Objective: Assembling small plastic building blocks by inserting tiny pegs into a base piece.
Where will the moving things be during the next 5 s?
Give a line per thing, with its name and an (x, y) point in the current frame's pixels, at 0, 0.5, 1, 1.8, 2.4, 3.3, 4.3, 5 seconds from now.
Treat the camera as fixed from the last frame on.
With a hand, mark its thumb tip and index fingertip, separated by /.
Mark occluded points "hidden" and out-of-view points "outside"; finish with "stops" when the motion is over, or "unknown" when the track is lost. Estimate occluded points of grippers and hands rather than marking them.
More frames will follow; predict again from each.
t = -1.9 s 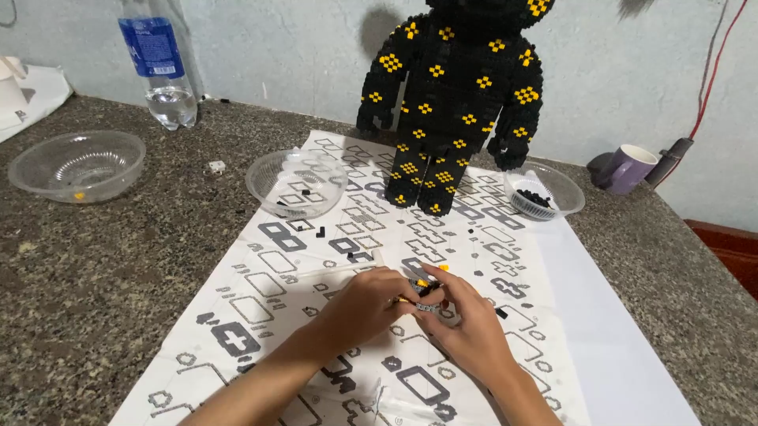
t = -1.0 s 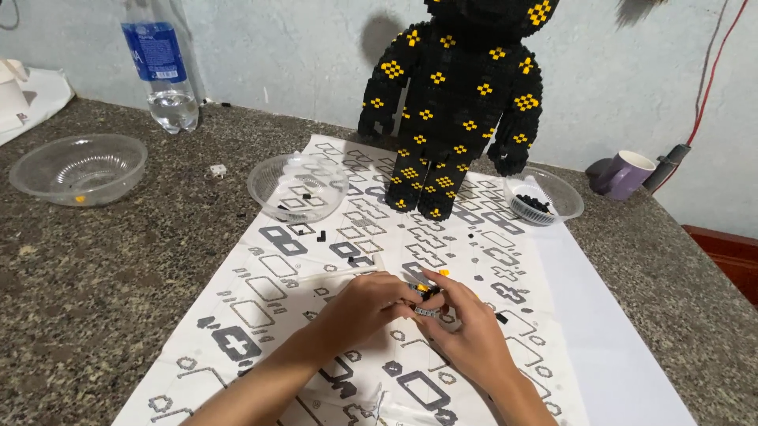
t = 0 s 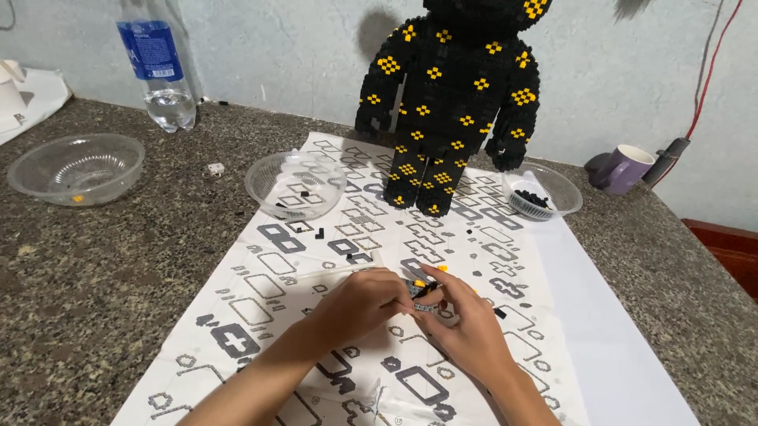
small white plastic hammer tool: (345, 266) (345, 266) (345, 266) (345, 266) (345, 266) (345, 266) (373, 266) (412, 292)
left hand: (410, 311)/(399, 307) (407, 308)/(399, 307) (408, 309)/(398, 307) (399, 303)/(406, 301) (401, 302)/(405, 302) (406, 299)/(410, 302) (363, 270)/(360, 263) (407, 292)/(408, 288)

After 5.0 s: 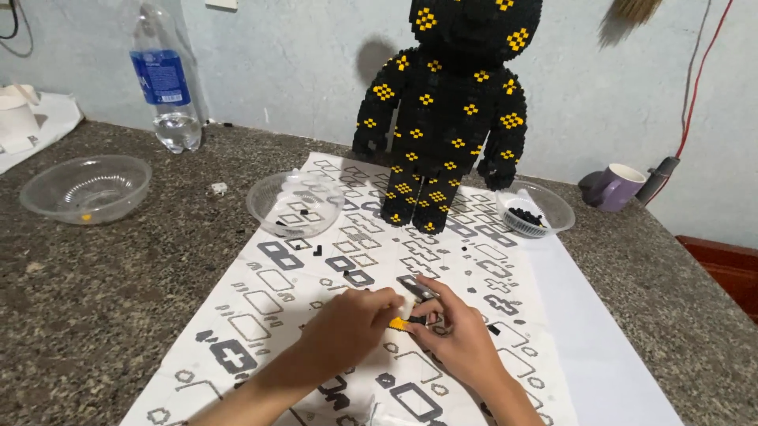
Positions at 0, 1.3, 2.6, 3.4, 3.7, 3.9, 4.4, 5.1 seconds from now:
black, yellow and gray block assembly: (405, 322) (405, 313) (406, 311) (401, 313) (396, 305) (396, 299) (400, 303) (391, 309)
small white plastic hammer tool: (402, 308) (415, 284) (317, 282) stops
left hand: (399, 308)/(400, 304) (401, 296)/(401, 289) (394, 331)/(399, 302) (386, 325)/(402, 298) (378, 296)/(399, 285) (404, 329)/(395, 282) (382, 313)/(396, 277) (375, 321)/(394, 286)
right hand: (409, 330)/(416, 280) (411, 329)/(419, 275) (424, 328)/(423, 294) (416, 331)/(415, 297) (442, 298)/(437, 277) (422, 303)/(414, 278) (437, 301)/(436, 288) (457, 304)/(450, 289)

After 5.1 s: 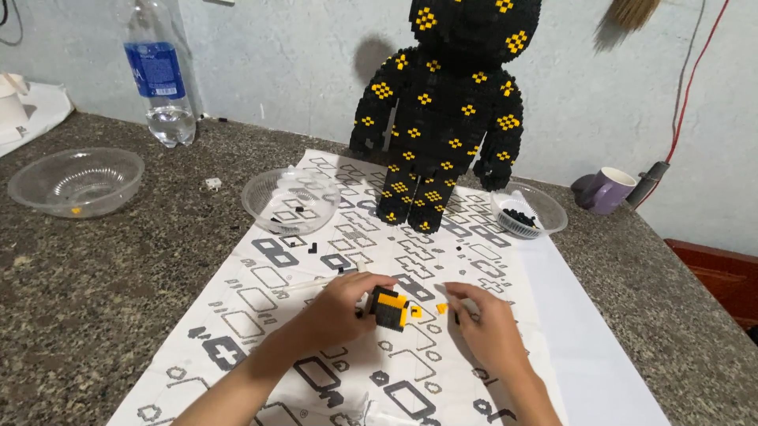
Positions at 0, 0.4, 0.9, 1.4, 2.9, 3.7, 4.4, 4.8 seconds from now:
small flat yellow block plate: hidden (458, 313) (455, 312) (421, 309) (408, 301) (413, 308) (346, 285) (310, 273)
left hand: (373, 320)/(392, 284) (366, 325)/(388, 281) (371, 290)/(377, 271) (409, 324)/(405, 290) (404, 306)/(408, 299) (405, 313)/(412, 304) (328, 261)/(335, 256) (388, 321)/(384, 287)
right hand: (453, 303)/(447, 288) (466, 310)/(461, 297) (463, 320)/(460, 303) (436, 309)/(433, 290) (423, 309)/(420, 289) (419, 314)/(413, 285) (442, 288)/(433, 277) (434, 293)/(427, 284)

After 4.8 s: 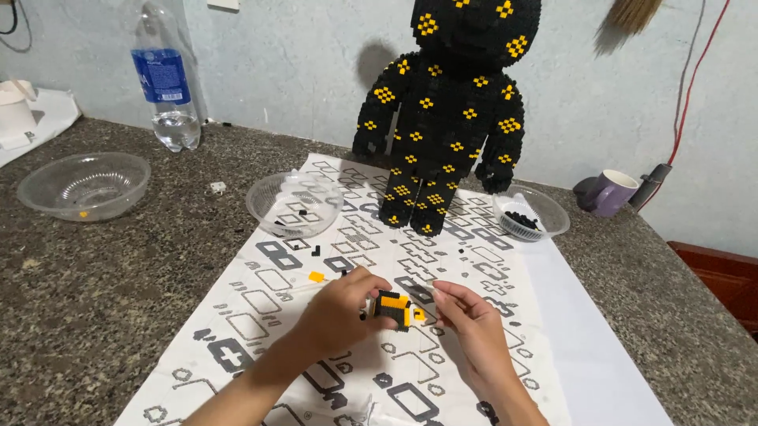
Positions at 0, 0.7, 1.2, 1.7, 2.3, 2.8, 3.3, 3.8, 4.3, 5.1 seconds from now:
black, yellow and gray block assembly: (392, 310) (385, 318) (374, 325) (394, 322) (409, 299) (410, 297) (412, 297) (411, 297) (413, 300) (392, 316)
left hand: (392, 326)/(388, 291) (403, 341)/(413, 311) (387, 295)/(390, 286) (385, 295)/(389, 286) (398, 313)/(402, 302) (399, 317)/(406, 303) (401, 318)/(404, 305) (401, 318)/(403, 306) (399, 316)/(402, 309) (381, 323)/(383, 311)
right hand: (438, 297)/(431, 288) (417, 318)/(414, 293) (383, 353)/(384, 326) (393, 343)/(398, 318) (417, 324)/(426, 283) (415, 321)/(426, 283) (414, 320)/(425, 284) (416, 319)/(425, 285) (417, 320)/(426, 285) (403, 329)/(413, 289)

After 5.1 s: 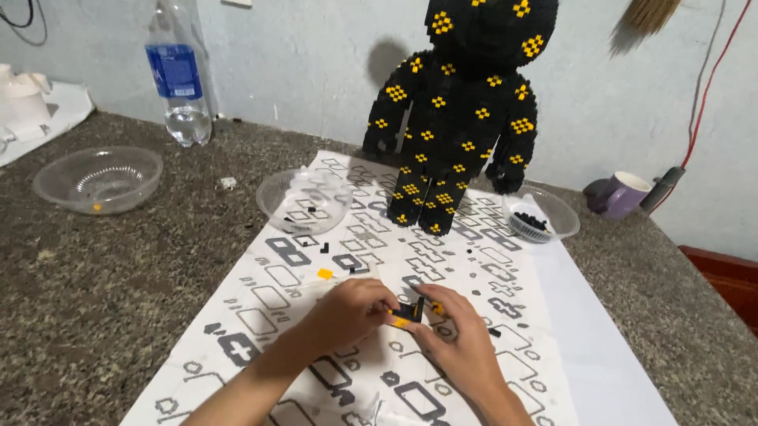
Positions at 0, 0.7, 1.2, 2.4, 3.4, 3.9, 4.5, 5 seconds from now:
small white plastic hammer tool: (332, 282) (374, 275) (401, 296) (339, 278) stops
left hand: (390, 322)/(392, 310) (365, 276)/(369, 275) (387, 305)/(395, 301) (365, 320)/(367, 308) (398, 323)/(393, 314) (396, 329)/(392, 316) stops
right hand: (412, 329)/(423, 290) (409, 332)/(407, 296) (406, 331)/(417, 284) (413, 332)/(416, 292) (410, 333)/(414, 293) (409, 333)/(413, 296) stops

